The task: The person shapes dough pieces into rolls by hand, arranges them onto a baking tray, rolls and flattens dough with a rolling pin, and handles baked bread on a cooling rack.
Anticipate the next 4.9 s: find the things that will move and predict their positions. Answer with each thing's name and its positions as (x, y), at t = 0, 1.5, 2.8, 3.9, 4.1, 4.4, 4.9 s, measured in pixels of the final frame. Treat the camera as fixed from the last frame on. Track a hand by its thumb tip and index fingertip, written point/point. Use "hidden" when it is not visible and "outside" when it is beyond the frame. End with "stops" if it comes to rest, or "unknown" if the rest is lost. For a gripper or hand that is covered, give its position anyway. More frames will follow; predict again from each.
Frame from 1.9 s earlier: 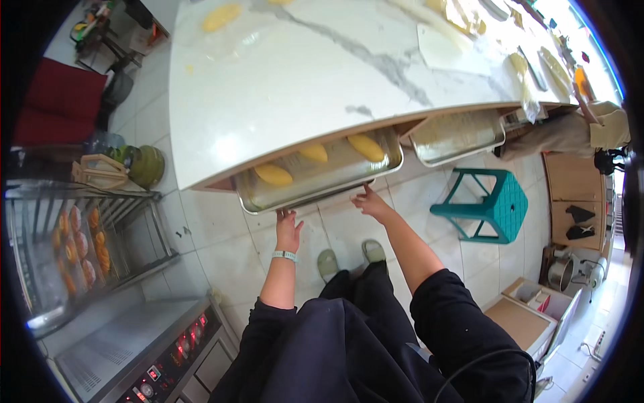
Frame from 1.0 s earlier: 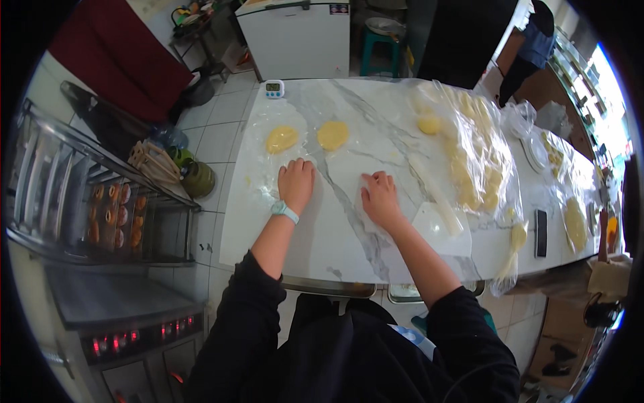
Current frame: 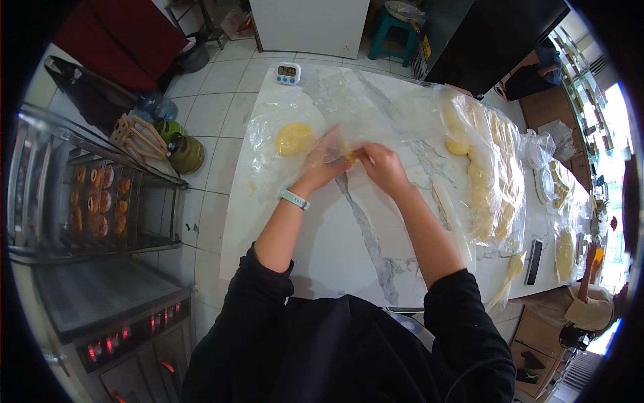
yellow dough piece: (347, 153) (348, 256) (346, 254) (326, 257) (330, 257) (336, 257) (341, 255)
left hand: (349, 160)/(339, 130) (340, 250)/(340, 241) (328, 250)/(323, 233) (319, 243)/(320, 241) (322, 241)/(322, 239) (329, 242)/(329, 237) (339, 245)/(340, 236)
right hand: (359, 156)/(358, 147) (351, 247)/(348, 238) (371, 240)/(368, 233) (332, 242)/(332, 240) (341, 238)/(341, 234) (348, 237)/(346, 233) (355, 239)/(354, 236)

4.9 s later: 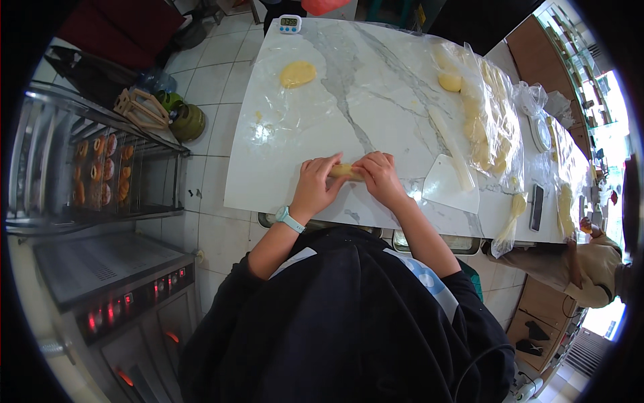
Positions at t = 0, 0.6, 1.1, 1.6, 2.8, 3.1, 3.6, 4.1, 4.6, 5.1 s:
yellow dough piece: (345, 171) (357, 171) (359, 170) (362, 171) (341, 173) (343, 173) (351, 174) (356, 172) (360, 172) (364, 172)
left hand: (342, 172)/(343, 164) (357, 170)/(356, 164) (360, 173)/(362, 163) (362, 174)/(360, 167) (345, 170)/(340, 151) (346, 180)/(344, 156) (357, 179)/(353, 158) (361, 176)/(361, 155) (365, 177)/(366, 159) (368, 176)/(369, 164)
right hand: (358, 167)/(357, 164) (368, 171)/(367, 166) (372, 173)/(371, 163) (372, 171)/(370, 167) (350, 170)/(349, 167) (349, 165)/(350, 162) (362, 168)/(362, 166) (365, 167)/(364, 161) (371, 168)/(371, 165) (374, 169)/(374, 167)

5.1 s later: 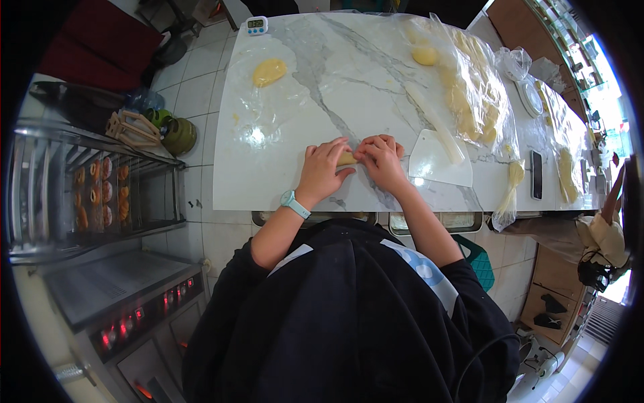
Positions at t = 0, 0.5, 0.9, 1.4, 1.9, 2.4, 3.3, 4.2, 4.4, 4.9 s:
yellow dough piece: (347, 158) (347, 162) (338, 160) (324, 163) (315, 166) (328, 167) (335, 163) (344, 163) (346, 161) (349, 160)
left hand: (351, 162)/(351, 150) (350, 165)/(351, 158) (341, 159)/(338, 145) (315, 159)/(310, 152) (311, 165)/(310, 161) (314, 158)/(311, 156) (337, 170)/(335, 150) (347, 168)/(348, 149) (351, 166)/(350, 148) (355, 165)/(354, 147)
right hand: (358, 155)/(358, 153) (362, 158)/(361, 155) (362, 148)/(361, 147) (335, 160)/(332, 154) (320, 163)/(319, 161) (328, 156)/(335, 151) (344, 160)/(342, 154) (357, 157)/(354, 150) (357, 153)/(357, 148) (362, 159)/(362, 153)

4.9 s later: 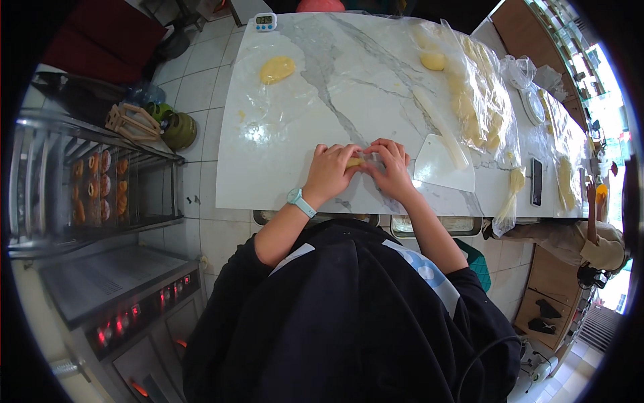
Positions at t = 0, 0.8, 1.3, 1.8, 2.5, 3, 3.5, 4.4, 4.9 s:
yellow dough piece: (354, 161) (356, 162) (351, 161) (351, 162) (340, 164) (340, 163) (343, 165) (351, 166) (352, 163)
left hand: (360, 166)/(361, 149) (356, 164)/(359, 147) (348, 166)/(349, 151) (345, 161)/(346, 149) (333, 154)/(332, 148) (344, 164)/(338, 141) (346, 173)/(343, 160) (357, 172)/(357, 156) (356, 170)/(359, 147)
right hand: (368, 160)/(368, 155) (363, 173)/(356, 165) (362, 166)/(361, 160) (357, 152)/(359, 148) (343, 156)/(344, 153) (344, 158)/(346, 154) (355, 154)/(357, 152) (364, 154)/(367, 150) (363, 157)/(364, 152)

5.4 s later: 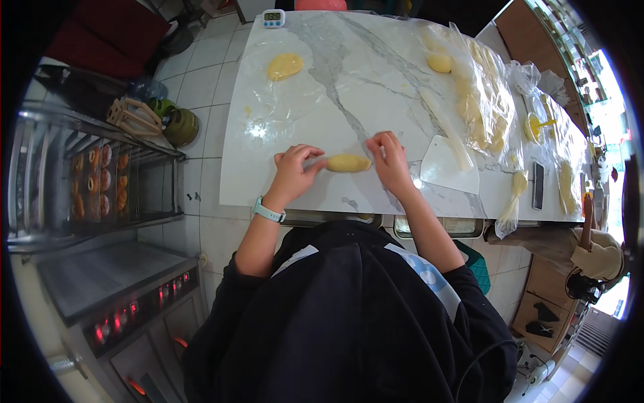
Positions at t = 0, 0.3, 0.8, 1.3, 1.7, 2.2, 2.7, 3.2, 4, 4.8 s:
left hand: (329, 162)/(325, 151) (328, 159)/(324, 158) (329, 159)/(329, 153) (333, 169)/(329, 161) (336, 171)/(334, 152) (346, 174)/(345, 151) (350, 174)/(347, 153) (343, 174)/(346, 155) (345, 166)/(347, 148) (343, 166)/(347, 145)
right hand: (367, 147)/(367, 145) (337, 155)/(339, 153) (344, 153)/(345, 153) (340, 154)/(346, 152) (349, 152)/(351, 149) (353, 154)/(358, 151) (358, 151)/(361, 144) (364, 166)/(361, 152) (361, 170)/(357, 151) (354, 167)/(352, 142)

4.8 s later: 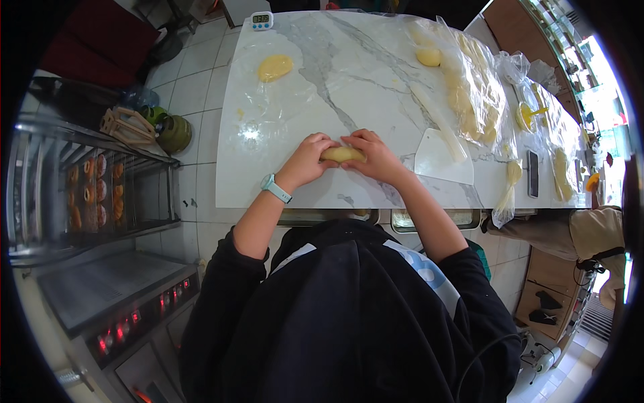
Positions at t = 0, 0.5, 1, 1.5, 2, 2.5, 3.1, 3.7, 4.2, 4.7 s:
yellow dough piece: (342, 154) (342, 157) (341, 156) (342, 159) (339, 169) (336, 174) (367, 243) (375, 280) (341, 262) (317, 245)
metal baking tray: hidden hidden hidden hidden hidden hidden hidden (320, 219) (318, 239) (321, 238)
left hand: (336, 164)/(339, 142) (325, 160)/(329, 145) (332, 161)/(334, 141) (333, 166)/(336, 147) (333, 170)/(334, 159) (323, 166)/(341, 152) (314, 247)/(326, 226) (306, 208)/(302, 205) (314, 270)/(309, 264) (319, 277)/(315, 272)
right hand: (347, 164)/(344, 140) (358, 167)/(356, 143) (354, 169)/(351, 146) (346, 168)/(344, 147) (344, 175)/(344, 154) (348, 164)/(331, 164) (370, 243)/(358, 235) (375, 282)/(370, 277) (341, 261)/(337, 256) (314, 246)/(316, 242)

